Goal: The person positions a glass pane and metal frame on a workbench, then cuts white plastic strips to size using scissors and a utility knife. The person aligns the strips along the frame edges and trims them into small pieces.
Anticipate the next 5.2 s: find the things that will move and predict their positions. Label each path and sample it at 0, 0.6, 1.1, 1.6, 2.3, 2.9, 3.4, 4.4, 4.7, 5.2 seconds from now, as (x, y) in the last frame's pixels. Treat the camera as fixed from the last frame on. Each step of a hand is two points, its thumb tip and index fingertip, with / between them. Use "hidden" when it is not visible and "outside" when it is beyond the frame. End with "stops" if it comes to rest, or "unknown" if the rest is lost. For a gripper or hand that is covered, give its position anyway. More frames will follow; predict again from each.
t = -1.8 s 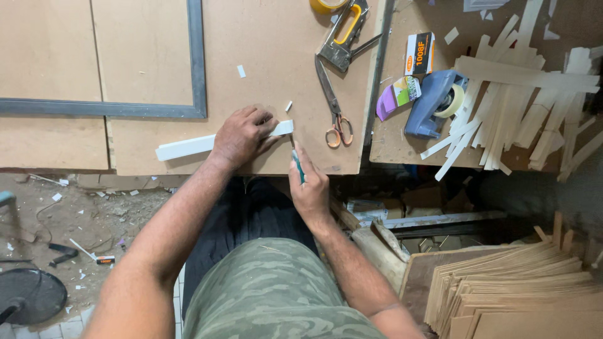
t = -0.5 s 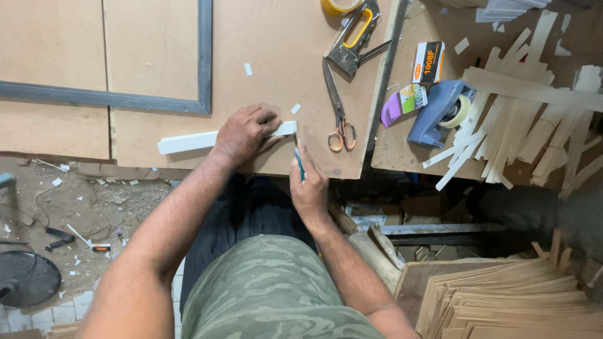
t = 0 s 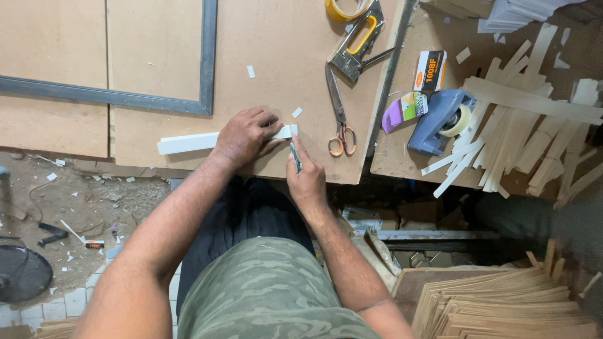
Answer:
teal utility knife: (295, 155) (296, 173) (295, 157) (295, 161) (295, 154) (294, 152) (295, 164) (295, 156) (295, 161) (302, 168)
right hand: (291, 156)/(295, 132) (295, 173)/(298, 152) (292, 157)/(296, 132) (292, 163)/(295, 140) (291, 154)/(294, 130) (292, 154)/(295, 130) (292, 169)/(295, 146) (292, 156)/(295, 133) (291, 163)/(295, 139) (298, 168)/(305, 146)

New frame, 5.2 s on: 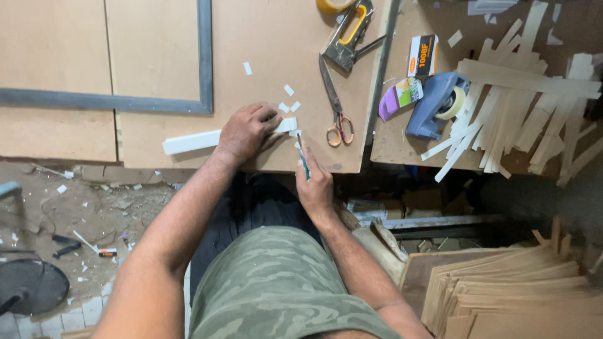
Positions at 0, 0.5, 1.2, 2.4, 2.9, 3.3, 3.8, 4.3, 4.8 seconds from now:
teal utility knife: (302, 158) (294, 145) (300, 164) (298, 161) (295, 142) (295, 152) (297, 143) stops
right hand: (299, 158)/(304, 137) (292, 147)/(294, 125) (296, 160)/(301, 139) (296, 160)/(299, 139) (291, 144)/(293, 120) (291, 154)/(293, 132) (293, 146)/(297, 125) (291, 149)/(293, 127) (294, 149)/(298, 128)

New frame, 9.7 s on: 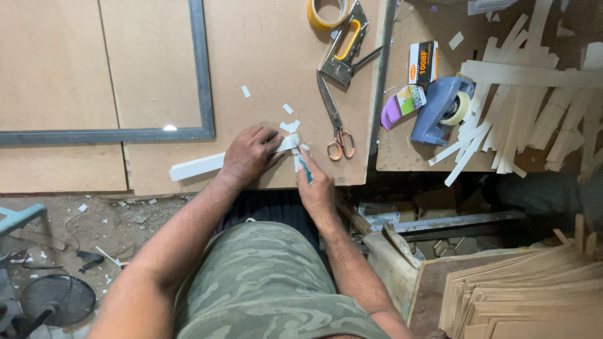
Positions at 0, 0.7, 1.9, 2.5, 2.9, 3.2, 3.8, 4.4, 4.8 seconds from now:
teal utility knife: (304, 165) (297, 163) (296, 163) (308, 165) (296, 163) (297, 169) (297, 165) (299, 177) (298, 165)
right hand: (304, 166)/(309, 145) (293, 164)/(294, 142) (293, 165)/(295, 144) (302, 167)/(310, 144) (294, 165)/(295, 142) (294, 173)/(296, 151) (294, 167)/(297, 145) (297, 178)/(297, 158) (294, 165)/(295, 143)

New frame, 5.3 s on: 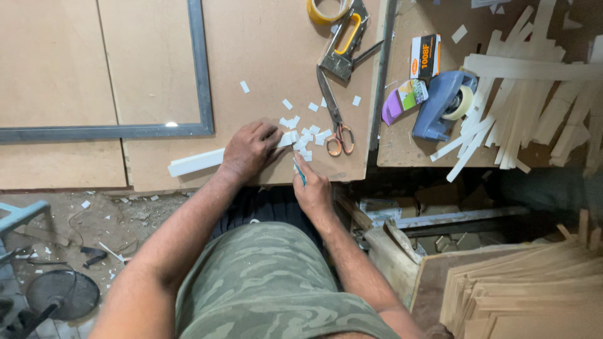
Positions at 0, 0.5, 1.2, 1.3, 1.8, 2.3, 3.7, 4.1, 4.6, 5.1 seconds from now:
teal utility knife: (299, 169) (311, 161) (297, 162) (300, 175) (311, 161) (297, 160) (300, 174) (312, 160) (296, 157) (302, 170)
right hand: (297, 171)/(296, 149) (303, 158)/(307, 136) (295, 168)/(296, 144) (297, 173)/(297, 151) (306, 158)/(311, 135) (294, 161)/(295, 137) (297, 177)/(297, 154) (305, 159)/(310, 137) (292, 158)/(293, 135) (299, 171)/(301, 150)

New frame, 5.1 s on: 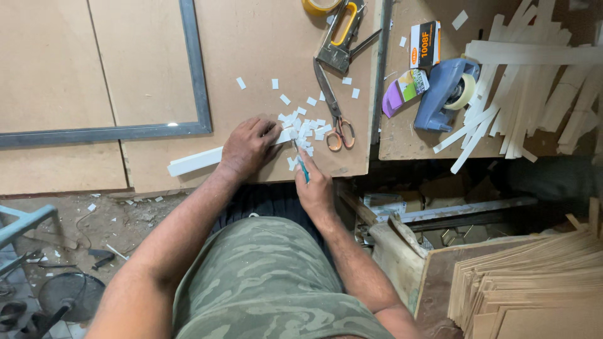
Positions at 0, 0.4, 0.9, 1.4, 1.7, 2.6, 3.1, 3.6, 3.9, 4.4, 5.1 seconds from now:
teal utility knife: (302, 165) (302, 156) (297, 159) (310, 155) (297, 155) (310, 154) (296, 155) (309, 156) (298, 156) (302, 155) (297, 153)
right hand: (299, 166)/(301, 145) (300, 155)/(303, 132) (294, 161)/(294, 138) (303, 155)/(308, 134) (295, 157)/(295, 133) (305, 153)/(309, 129) (293, 158)/(293, 134) (306, 155)/(310, 133) (294, 158)/(296, 134) (297, 157)/(300, 133) (293, 154)/(293, 131)

